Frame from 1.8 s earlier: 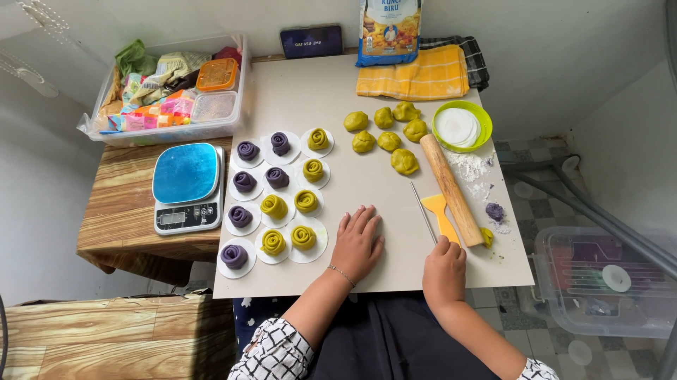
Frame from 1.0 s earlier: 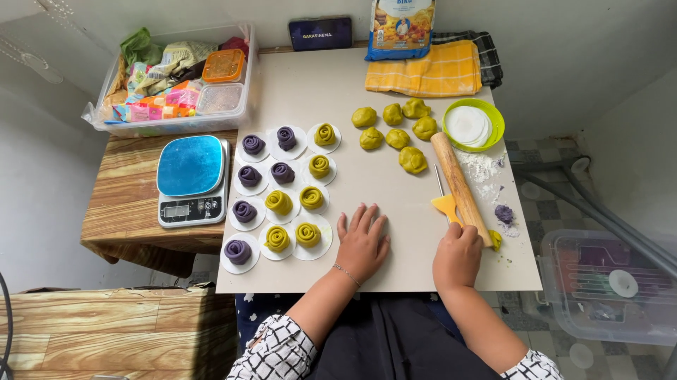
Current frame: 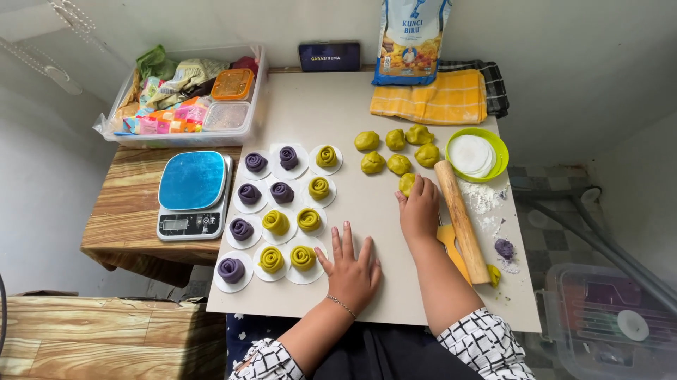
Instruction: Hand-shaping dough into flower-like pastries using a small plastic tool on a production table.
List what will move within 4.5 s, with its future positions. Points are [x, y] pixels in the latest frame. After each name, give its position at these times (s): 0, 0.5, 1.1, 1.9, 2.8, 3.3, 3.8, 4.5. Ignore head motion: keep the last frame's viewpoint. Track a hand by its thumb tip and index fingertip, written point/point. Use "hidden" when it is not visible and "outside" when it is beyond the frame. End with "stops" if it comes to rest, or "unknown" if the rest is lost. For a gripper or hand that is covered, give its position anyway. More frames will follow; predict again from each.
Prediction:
yellow dough ball: [408, 185] [408, 186] [379, 205] [371, 215] [398, 207] [385, 219] [375, 215] [377, 220]
left hand: [374, 262]/[370, 241] [385, 216]/[384, 203] [370, 202]/[381, 187] [359, 202]/[377, 211] [365, 206]/[381, 185] [365, 205]/[399, 203] [369, 200]/[393, 198] [369, 204]/[379, 203]
right hand: [398, 191]/[418, 177] [403, 192]/[418, 178] [378, 213]/[383, 201] [386, 213]/[369, 196] [386, 202]/[386, 200] [382, 208]/[385, 212] [363, 220]/[364, 192] [368, 231]/[365, 201]

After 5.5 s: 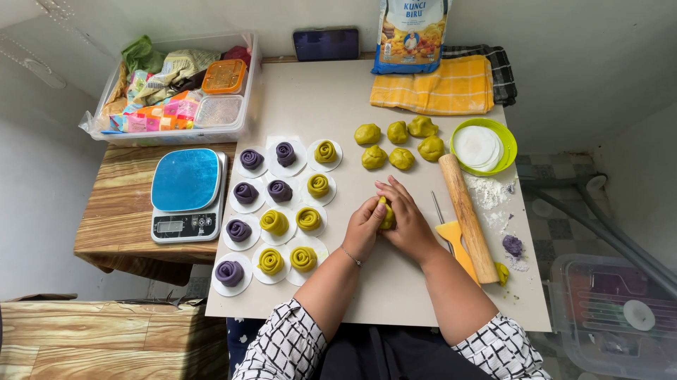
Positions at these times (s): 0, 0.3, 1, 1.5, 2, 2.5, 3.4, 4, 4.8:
yellow dough ball: [386, 214] [386, 212] [398, 209] [377, 202] [394, 216] [396, 215] [378, 211] stops
left hand: [381, 203]/[390, 198] [374, 201]/[393, 198] [381, 209]/[398, 205] [380, 206]/[378, 185] [393, 222]/[393, 225] [407, 234]/[403, 209] [366, 203]/[392, 196] [386, 211]/[384, 195] [385, 207]/[389, 201]
right hand: [375, 226]/[376, 193] [370, 227]/[378, 193] [382, 210]/[387, 205] [380, 232]/[376, 184] [377, 216]/[366, 201] [402, 190]/[385, 195] [382, 210]/[373, 188] [381, 228]/[372, 191] [378, 211]/[375, 188]

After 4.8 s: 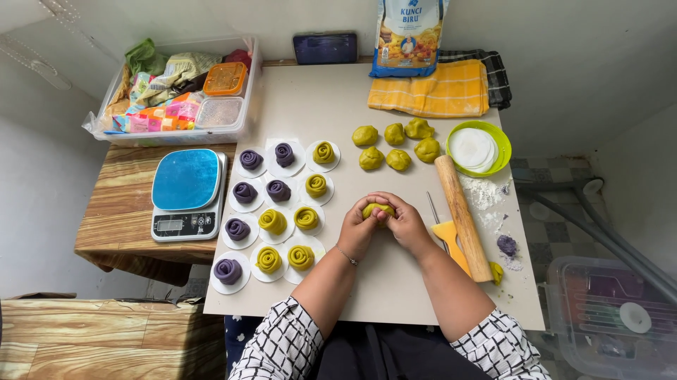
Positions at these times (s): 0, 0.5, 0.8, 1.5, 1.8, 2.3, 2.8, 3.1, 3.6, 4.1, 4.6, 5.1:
left hand: [383, 206]/[386, 200] [374, 203]/[384, 188] [389, 217]/[375, 186] [387, 222]/[393, 213] [388, 222]/[394, 205] [383, 223]/[381, 186] [375, 208]/[377, 184] [362, 202]/[365, 181] [359, 200]/[367, 190] [372, 202]/[386, 199] [373, 200]/[385, 196] [390, 214]/[387, 189]
right hand: [376, 209]/[373, 187] [392, 196]/[385, 181] [388, 200]/[381, 183] [366, 221]/[368, 195] [369, 216]/[373, 187] [377, 214]/[385, 180] [386, 208]/[381, 191] [381, 212]/[377, 183] [369, 220]/[365, 189] [370, 231]/[369, 192] [375, 214]/[373, 193] [383, 208]/[379, 202]

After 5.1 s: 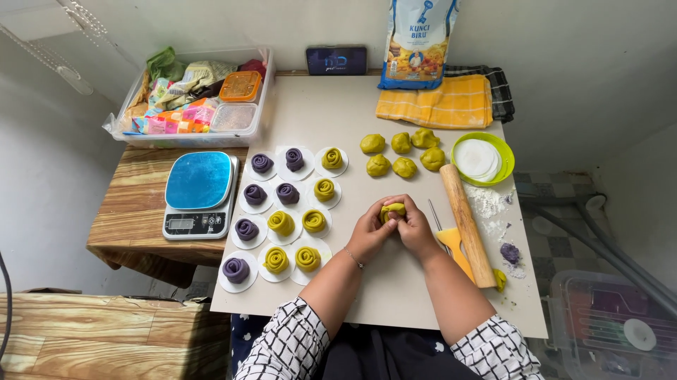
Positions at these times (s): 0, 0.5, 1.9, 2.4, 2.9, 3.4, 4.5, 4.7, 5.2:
yellow dough ball: [392, 211] [389, 214] [383, 212] [392, 213] [376, 217] [395, 213] [369, 207] [374, 213] [381, 211]
left hand: [397, 217]/[395, 193] [387, 214]/[391, 202] [379, 204]/[389, 199] [382, 206]/[398, 202] [371, 205]/[382, 202] [381, 208]/[397, 211] [376, 209]/[377, 197] [385, 214]/[384, 203] [371, 201]/[384, 193]
right hand: [391, 211]/[386, 205] [402, 199]/[385, 196] [380, 222]/[380, 193] [384, 219]/[388, 200] [368, 239]/[371, 197] [384, 217]/[383, 201] [385, 222]/[370, 191] [368, 236]/[368, 195] [373, 225]/[375, 192]

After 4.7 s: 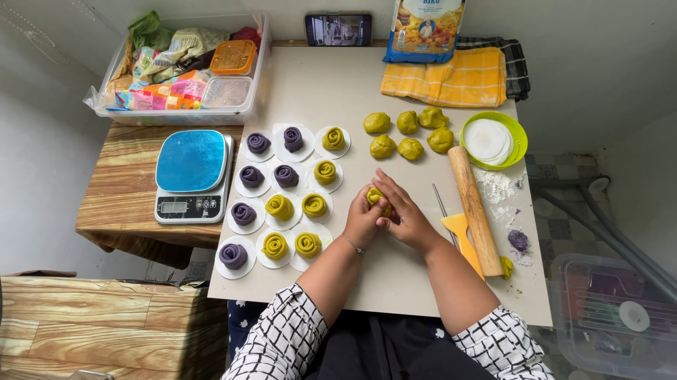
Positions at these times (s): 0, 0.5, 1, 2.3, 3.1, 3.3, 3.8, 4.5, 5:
yellow dough ball: [378, 199] [385, 197] [380, 201] [392, 197] [397, 194] [397, 190] [384, 194] [394, 196] [398, 194]
left hand: [389, 200]/[388, 189] [375, 187]/[388, 179] [381, 191]/[386, 187] [380, 197]/[395, 191] [398, 203]/[396, 176] [392, 200]/[389, 173] [382, 195]/[384, 178] [383, 196]/[393, 179] [398, 208]/[391, 178]
right hand: [372, 225]/[372, 181] [377, 213]/[379, 178] [373, 224]/[381, 176] [387, 202]/[388, 169] [395, 196]/[395, 176] [401, 196]/[398, 171] [380, 211]/[388, 176] [388, 209]/[393, 171] [402, 187]/[394, 184]

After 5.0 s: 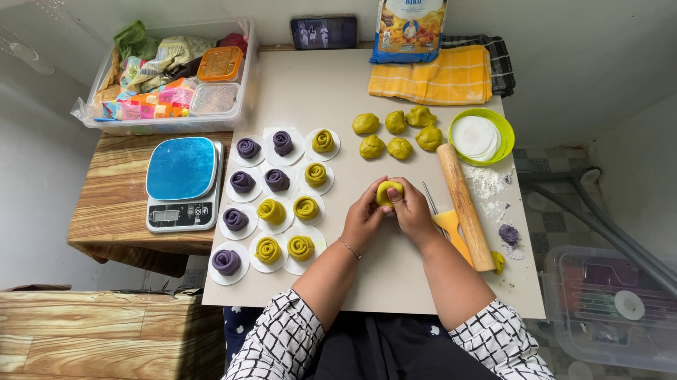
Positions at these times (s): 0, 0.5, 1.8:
yellow dough ball: [388, 193] [374, 194] [368, 196]
left hand: [389, 207]/[381, 177] [367, 193]/[371, 177] [379, 197]/[373, 184]
right hand: [391, 186]/[384, 183] [387, 213]/[380, 169] [368, 221]/[369, 178]

